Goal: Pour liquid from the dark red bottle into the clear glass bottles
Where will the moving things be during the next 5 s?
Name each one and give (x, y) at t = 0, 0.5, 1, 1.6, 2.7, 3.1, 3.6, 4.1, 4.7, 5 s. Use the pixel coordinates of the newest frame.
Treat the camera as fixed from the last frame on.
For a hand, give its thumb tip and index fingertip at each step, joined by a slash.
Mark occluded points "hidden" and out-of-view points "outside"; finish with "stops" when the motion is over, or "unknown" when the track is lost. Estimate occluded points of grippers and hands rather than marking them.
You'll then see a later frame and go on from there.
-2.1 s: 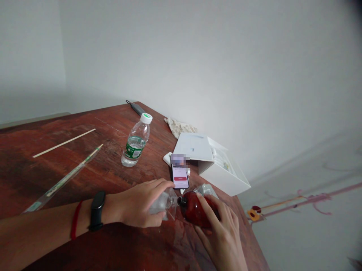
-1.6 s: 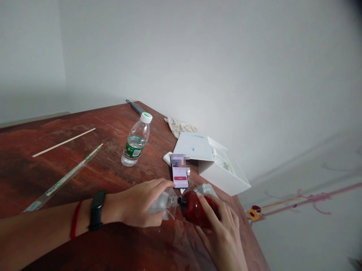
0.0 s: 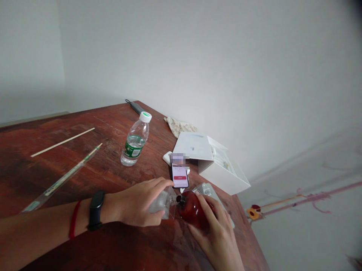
dark red bottle: (195, 210) (194, 211) (193, 211) (193, 211) (193, 208) (196, 206) (196, 205) (193, 205) (193, 206) (190, 202)
left hand: (160, 215)/(178, 189) (160, 215)/(178, 188) (160, 214)/(178, 188) (160, 215)/(177, 189) (160, 215)/(175, 188) (160, 214)/(172, 188) (160, 216)/(173, 189) (155, 215)/(173, 188) (155, 216)/(173, 188) (152, 215)/(171, 189)
right hand: (193, 216)/(195, 195) (191, 216)/(195, 194) (189, 218)/(195, 194) (188, 217)/(194, 193) (184, 217)/(197, 192) (188, 210)/(202, 190) (189, 211)/(201, 190) (185, 213)/(199, 191) (185, 213)/(199, 191) (181, 210)/(194, 186)

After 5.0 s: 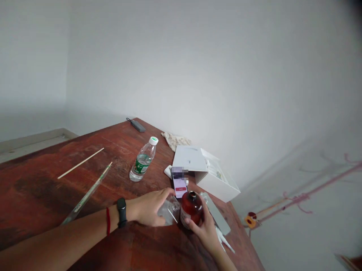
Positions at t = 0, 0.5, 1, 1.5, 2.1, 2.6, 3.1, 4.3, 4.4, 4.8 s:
square clear glass bottle: (169, 212) (164, 208) (163, 206) (165, 206) stops
left hand: (162, 224)/(176, 198) (151, 213)/(169, 194) stops
right hand: (186, 218)/(194, 195) (182, 217)/(190, 195) (179, 224)/(188, 195) stops

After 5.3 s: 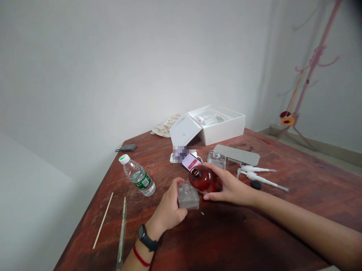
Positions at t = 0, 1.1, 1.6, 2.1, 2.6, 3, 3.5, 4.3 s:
right hand: (203, 199)/(196, 166) (202, 196)/(197, 165) (203, 198)/(197, 166) (203, 197)/(197, 166) (203, 197)/(197, 166) (203, 198)/(197, 166) (203, 197)/(196, 166) (206, 191)/(202, 165)

